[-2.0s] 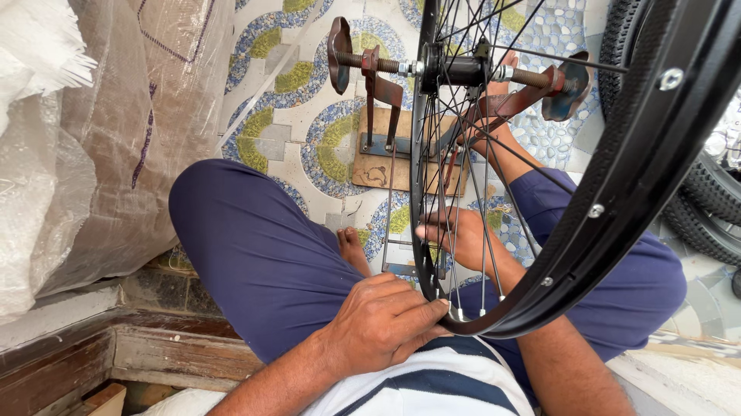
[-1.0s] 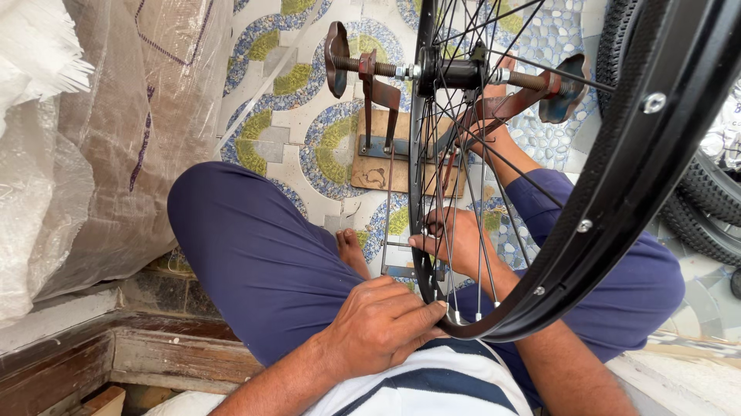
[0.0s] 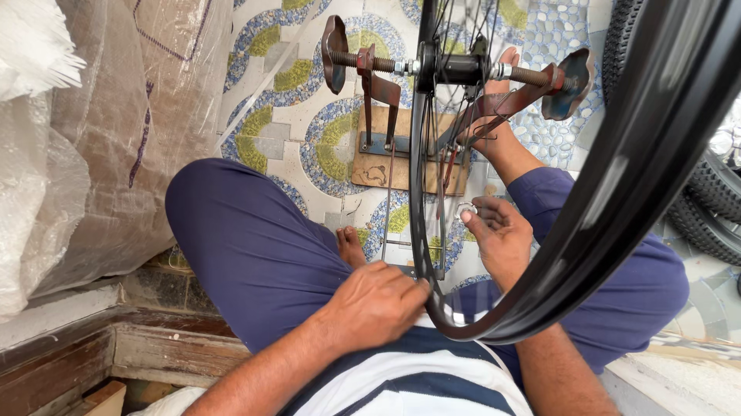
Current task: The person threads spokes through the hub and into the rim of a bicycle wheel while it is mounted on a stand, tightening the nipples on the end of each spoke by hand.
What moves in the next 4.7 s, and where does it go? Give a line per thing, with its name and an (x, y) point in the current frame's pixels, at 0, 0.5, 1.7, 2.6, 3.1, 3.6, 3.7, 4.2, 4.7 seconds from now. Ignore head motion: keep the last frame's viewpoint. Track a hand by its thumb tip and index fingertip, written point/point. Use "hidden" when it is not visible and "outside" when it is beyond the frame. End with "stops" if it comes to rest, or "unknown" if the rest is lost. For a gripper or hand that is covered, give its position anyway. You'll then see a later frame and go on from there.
small round silver spoke wrench: (465, 213) (465, 211) (463, 212) (463, 212) (435, 224) (431, 232) (427, 234) (424, 231) (430, 234)
left hand: (424, 309)/(427, 285) (428, 311)/(425, 288) (428, 312)/(426, 287) (429, 312)/(429, 291) (431, 323)/(431, 300) (432, 326)/(431, 304) (433, 324)/(431, 303) (435, 327)/(433, 304) (432, 314)/(431, 292)
right hand: (464, 216)/(471, 202) (465, 214)/(473, 202) (462, 213)/(471, 204) (462, 215)/(471, 205) (432, 232)/(434, 214) (409, 246)/(436, 227) (410, 250)/(433, 225) (414, 240)/(444, 235) (428, 248)/(422, 223)

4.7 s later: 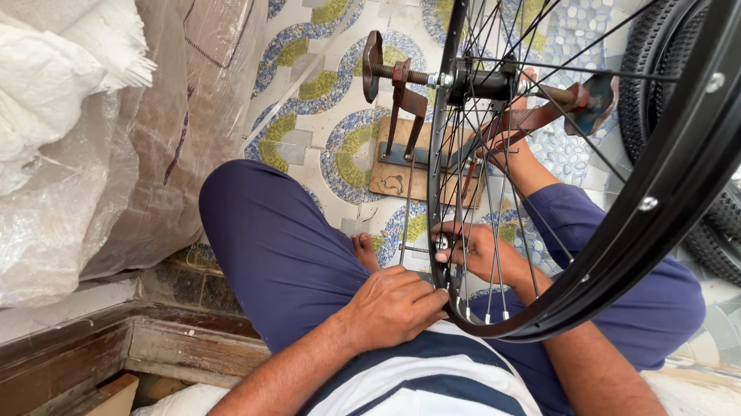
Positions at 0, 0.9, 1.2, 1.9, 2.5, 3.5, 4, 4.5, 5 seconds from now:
black spoked bicycle wheel: (485, 84) (485, 83) (473, 93) (496, 76) (497, 66) (490, 70) (499, 75) (481, 75) (479, 79)
small round silver spoke wrench: (441, 243) (433, 237) (444, 235) (472, 230) (451, 235) (453, 232) (463, 219) (479, 213) (478, 216)
left hand: (445, 320)/(445, 297) (439, 334)/(446, 307) (433, 330)/(434, 311) (448, 210)/(447, 193) (451, 214)/(454, 201) (455, 249)/(450, 219) (510, 359)/(486, 316) (444, 317)/(441, 293) (440, 316)/(440, 294)
right hand: (439, 256)/(434, 232) (427, 246)/(432, 232) (421, 252)/(435, 241) (473, 235)/(469, 217) (459, 241)/(460, 226) (455, 240)/(452, 219) (459, 229)/(460, 201) (473, 225)/(477, 201) (471, 226)/(479, 203)

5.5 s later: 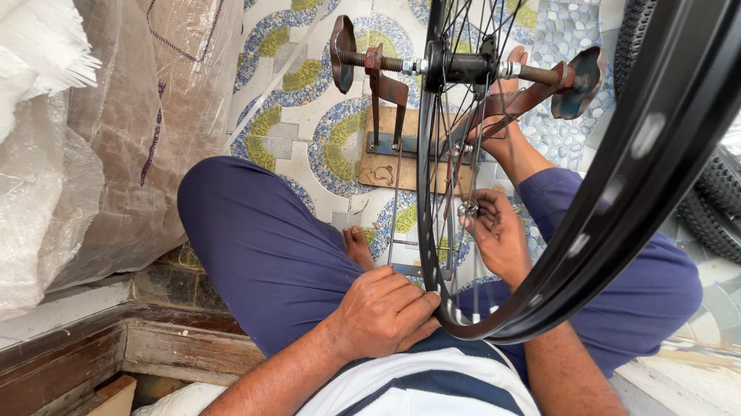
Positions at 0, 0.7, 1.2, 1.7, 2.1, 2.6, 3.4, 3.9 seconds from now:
black spoked bicycle wheel: (464, 68) (471, 67) (470, 67) (463, 71) (464, 70) (468, 70) (490, 57) (483, 50)
small round silver spoke wrench: (468, 211) (445, 242) (441, 242) (434, 242) (440, 255) (444, 261) (448, 224) (441, 236)
left hand: (436, 324)/(434, 299) (444, 325)/(437, 302) (443, 319)/(440, 298) (442, 327)/(436, 302) (459, 340)/(447, 312) (468, 344)/(450, 318) (439, 204)/(439, 196) (446, 237)/(450, 221)
right hand: (461, 220)/(471, 195) (445, 254)/(446, 229) (442, 249)/(434, 231) (419, 244)/(445, 240) (423, 258)/(443, 250) (438, 274)/(440, 257) (451, 231)/(449, 215) (451, 260)/(453, 238)

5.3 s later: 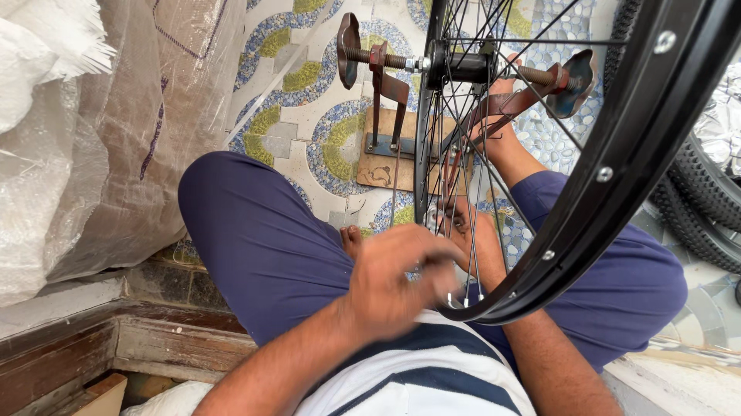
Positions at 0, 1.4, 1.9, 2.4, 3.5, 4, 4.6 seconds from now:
small round silver spoke wrench: hidden (460, 212) (460, 214) (467, 231) (454, 246) stops
left hand: (463, 280)/(458, 255) (425, 300)/(423, 281) (425, 301)/(422, 282) (471, 352)/(443, 304) (425, 304)/(418, 286) stops
right hand: (440, 221)/(441, 207) (459, 216)/(464, 206) (460, 215)/(464, 207) (471, 225)/(473, 218) (460, 239)/(452, 248) stops

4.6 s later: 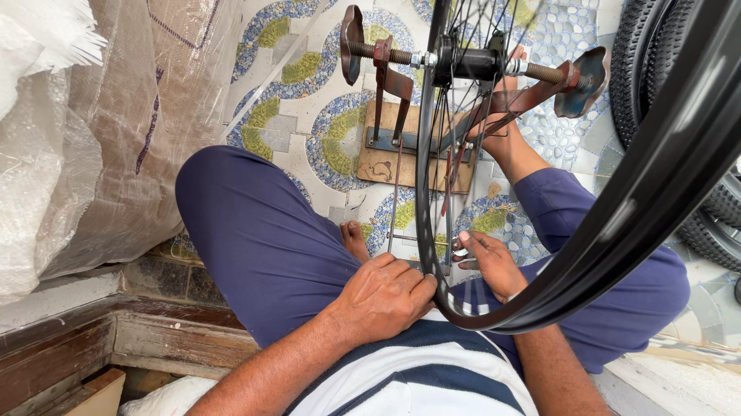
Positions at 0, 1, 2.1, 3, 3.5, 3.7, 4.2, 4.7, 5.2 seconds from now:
small round silver spoke wrench: (457, 243) (455, 244) (443, 237) (441, 235) (453, 231) (442, 238) (439, 236) (436, 233) (457, 225)
left hand: (431, 307)/(427, 285) (457, 345)/(435, 304) (444, 220)/(437, 187) (444, 223)/(440, 200) (437, 210)/(437, 192) (437, 220)/(441, 209) (441, 250)/(435, 224) (431, 248)/(424, 225) (480, 342)/(462, 319)
right hand: (464, 234)/(454, 243) (463, 232)/(453, 249) (447, 241)/(447, 226) (423, 243)/(428, 222) (456, 234)/(453, 217) (445, 238)/(437, 222) (452, 245)/(453, 228) (438, 242)/(440, 227) (457, 227)/(462, 217)

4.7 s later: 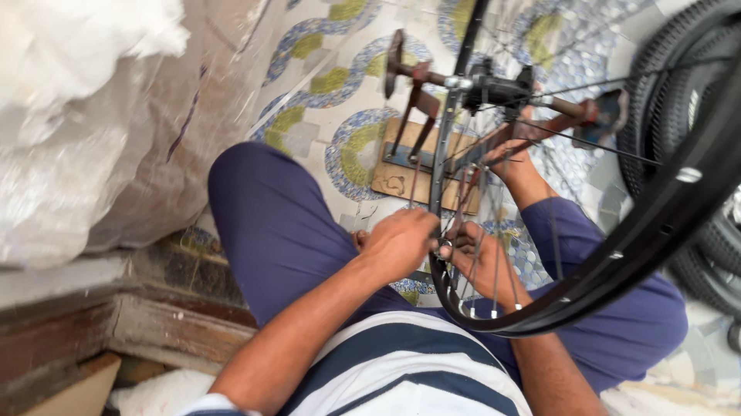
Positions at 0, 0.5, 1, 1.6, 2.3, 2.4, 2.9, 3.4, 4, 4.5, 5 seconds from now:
black spoked bicycle wheel: (500, 90) (493, 91) (481, 88) (481, 91) (481, 94) (483, 91) (483, 90) (481, 91) (488, 91) (474, 85) (509, 83)
small round silver spoke wrench: (442, 244) (462, 238) (468, 240) (467, 241) (467, 243) (467, 242) (450, 240) (432, 244) (429, 242) (441, 239) (451, 237)
left hand: (438, 257)/(433, 234) (491, 340)/(475, 317) (432, 311)/(429, 291) (431, 312)/(429, 292) (432, 311)/(432, 292) (435, 326)/(434, 302) (436, 321)/(438, 301) (439, 324)/(439, 304) (439, 325)/(441, 302) (438, 340)/(432, 302) (450, 214)/(449, 210)
right hand: (444, 252)/(446, 238) (462, 240)/(467, 231) (469, 240)/(475, 231) (468, 241)/(474, 233) (466, 242)/(471, 235) (467, 241)/(472, 234) (450, 245)/(451, 229) (427, 250)/(437, 238) (413, 247)/(434, 243) (442, 247)/(445, 234) (461, 243)/(454, 228)

